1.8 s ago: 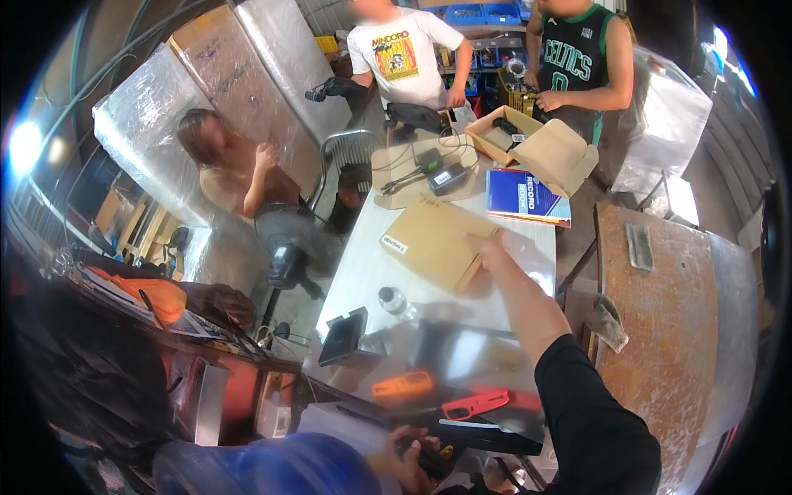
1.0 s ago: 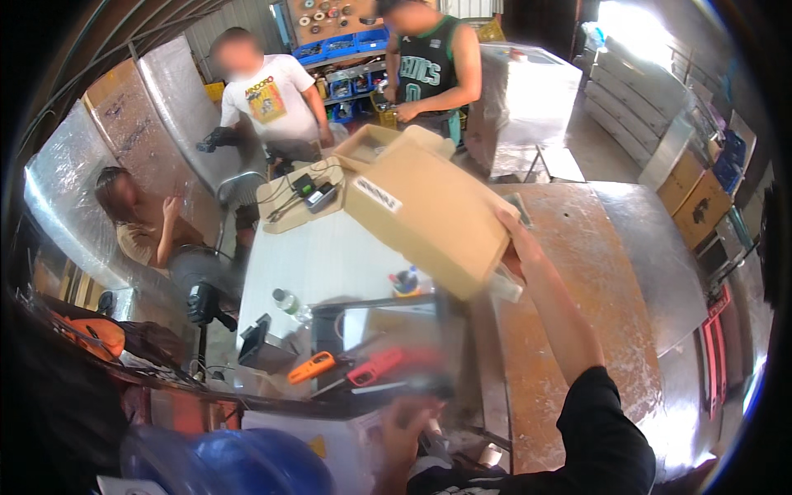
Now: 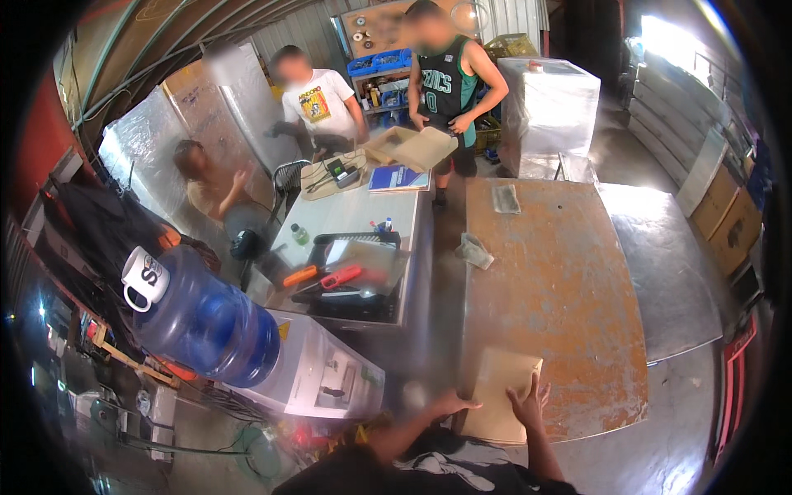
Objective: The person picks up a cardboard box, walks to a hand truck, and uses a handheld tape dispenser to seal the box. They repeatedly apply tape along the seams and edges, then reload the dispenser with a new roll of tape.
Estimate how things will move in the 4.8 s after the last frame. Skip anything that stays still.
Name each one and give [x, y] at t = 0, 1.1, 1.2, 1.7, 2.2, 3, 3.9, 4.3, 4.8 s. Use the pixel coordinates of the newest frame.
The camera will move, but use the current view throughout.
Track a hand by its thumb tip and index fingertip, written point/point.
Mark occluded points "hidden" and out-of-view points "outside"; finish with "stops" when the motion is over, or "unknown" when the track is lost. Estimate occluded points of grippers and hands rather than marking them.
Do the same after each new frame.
small flat cardboard box: [501, 395] [493, 398] [490, 399] [481, 396] [478, 393] [492, 380] [465, 378] [477, 378] [490, 381]
left hand: [481, 407]/[469, 400] [473, 402]/[467, 381] [470, 395]/[465, 380] [467, 377]/[471, 372] [462, 374]/[467, 370] [447, 333]/[444, 326] [413, 359]/[430, 362] [419, 383]/[426, 376] [426, 388]/[437, 391]
right hand: [509, 398]/[542, 377] [485, 397]/[459, 378] [488, 395]/[458, 374] [491, 402]/[465, 372] [485, 389]/[467, 368] [533, 397]/[535, 395] [475, 367]/[479, 332] [498, 348]/[516, 323] [530, 348]/[533, 343]

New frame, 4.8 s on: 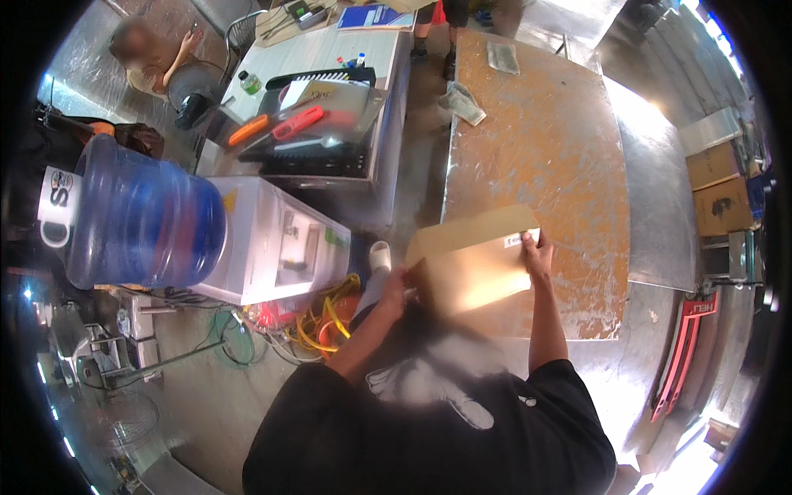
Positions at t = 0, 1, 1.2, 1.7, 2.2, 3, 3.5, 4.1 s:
small flat cardboard box: [474, 262] [459, 271] [460, 267] [472, 261] [466, 264] [477, 256] [493, 277] [490, 285]
left hand: [400, 263]/[412, 266] [390, 263]/[406, 259] [395, 267]/[410, 265] [422, 258]/[419, 253] [411, 252]/[416, 248] [429, 244]/[426, 229] [454, 230]/[461, 223] [457, 244]/[466, 236]
right hand: [524, 232]/[524, 226] [529, 305]/[513, 290] [524, 304]/[512, 291] [515, 291]/[508, 288] [516, 295]/[507, 284] [523, 276]/[517, 269] [543, 279]/[529, 264] [542, 282]/[527, 268]

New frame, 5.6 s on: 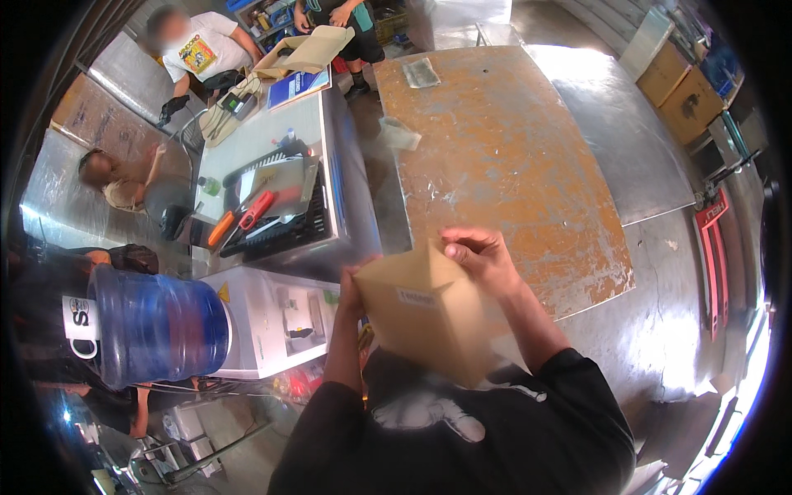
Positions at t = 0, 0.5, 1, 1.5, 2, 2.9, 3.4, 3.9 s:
small flat cardboard box: [427, 312] [423, 313] [420, 321] [386, 234] [231, 108] [230, 149] [263, 145] hidden
left hand: [356, 267]/[380, 257] [357, 277]/[380, 268] [362, 274]/[379, 273] [276, 217]/[295, 209] [210, 140]/[227, 151] [250, 148]/[234, 136] [378, 210]/[379, 216] [538, 367]/[546, 353]
right hand: [444, 249]/[437, 235] [439, 254]/[432, 244] [467, 270]/[460, 258] [501, 253]/[482, 257] [460, 272]/[456, 278] [469, 255]/[467, 261] [616, 364]/[618, 357] [509, 489]/[505, 486]

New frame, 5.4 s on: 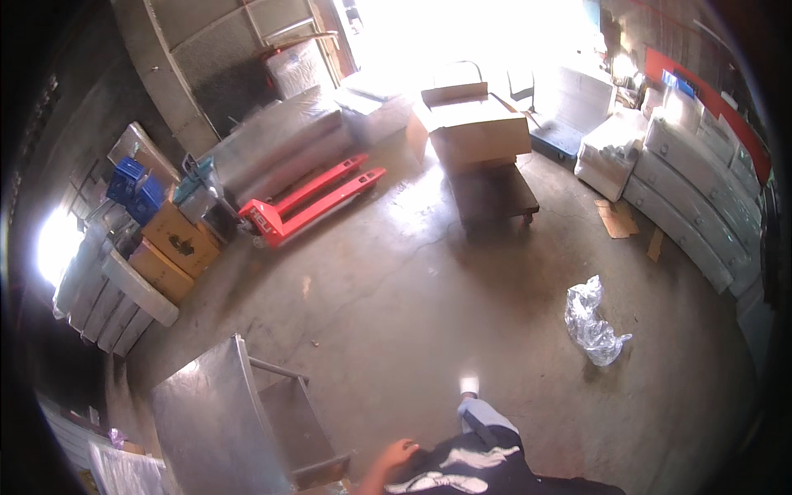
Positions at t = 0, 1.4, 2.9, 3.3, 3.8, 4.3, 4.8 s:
left hand: [418, 444]/[411, 440] [587, 394]/[586, 395] unknown
right hand: [531, 458]/[528, 464] [363, 452]/[360, 451] unknown

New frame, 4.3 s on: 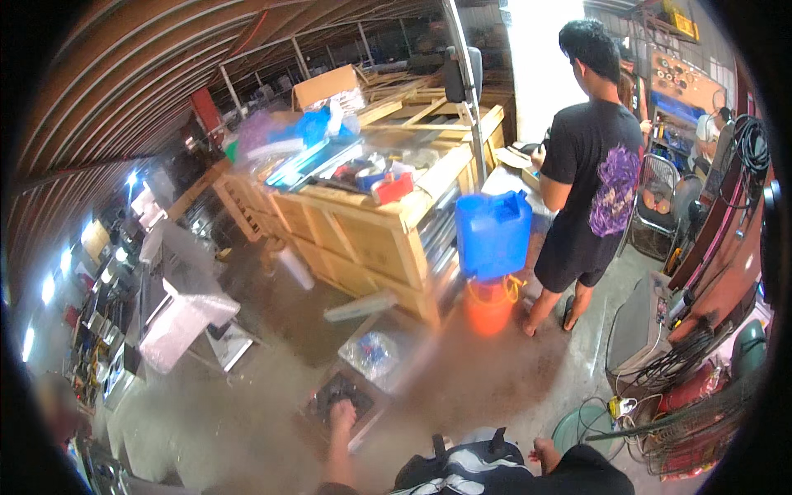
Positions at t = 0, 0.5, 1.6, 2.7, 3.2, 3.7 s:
blue and orange tape dispenser: [372, 181] [372, 181] [366, 164] [535, 404] outside hidden
left hand: [351, 405]/[353, 413] [359, 205]/[359, 198] [358, 173]/[360, 164] [512, 406]/[527, 397] outside unknown
right hand: [531, 440]/[529, 445] [508, 406]/[505, 415] [486, 402]/[483, 408] [464, 472]/[465, 469] outside unknown

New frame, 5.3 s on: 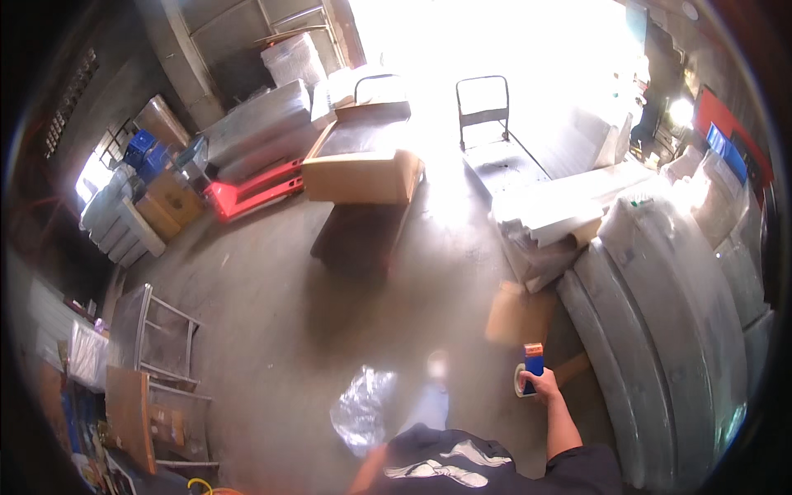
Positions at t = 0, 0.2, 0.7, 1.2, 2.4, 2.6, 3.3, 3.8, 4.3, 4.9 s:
blue and orange tape dispenser: [530, 371] [523, 356] [502, 306] [512, 181] [476, 120] [468, 117] [447, 109] [435, 81] [395, 68] [398, 67]
hand truck with chrome handle: [359, 231] [359, 231] [359, 231] [359, 231] [359, 231] [359, 231] [359, 231] [359, 231] [375, 75] [375, 82]
left hand: [392, 443]/[390, 447] [383, 385]/[379, 388] [396, 224]/[397, 235] [423, 157]/[425, 172] [372, 133]/[376, 149] [378, 137]/[380, 154] [381, 113]/[374, 122] [391, 112]/[390, 119] stops
right hand: [523, 374]/[527, 375] [513, 355]/[521, 360] [492, 307]/[501, 318] [506, 180]/[510, 186] [473, 121]/[476, 124] [464, 118]/[468, 120] [445, 108]/[450, 111] [431, 83]/[436, 83] [390, 74]/[396, 66] [392, 73]/[400, 66]

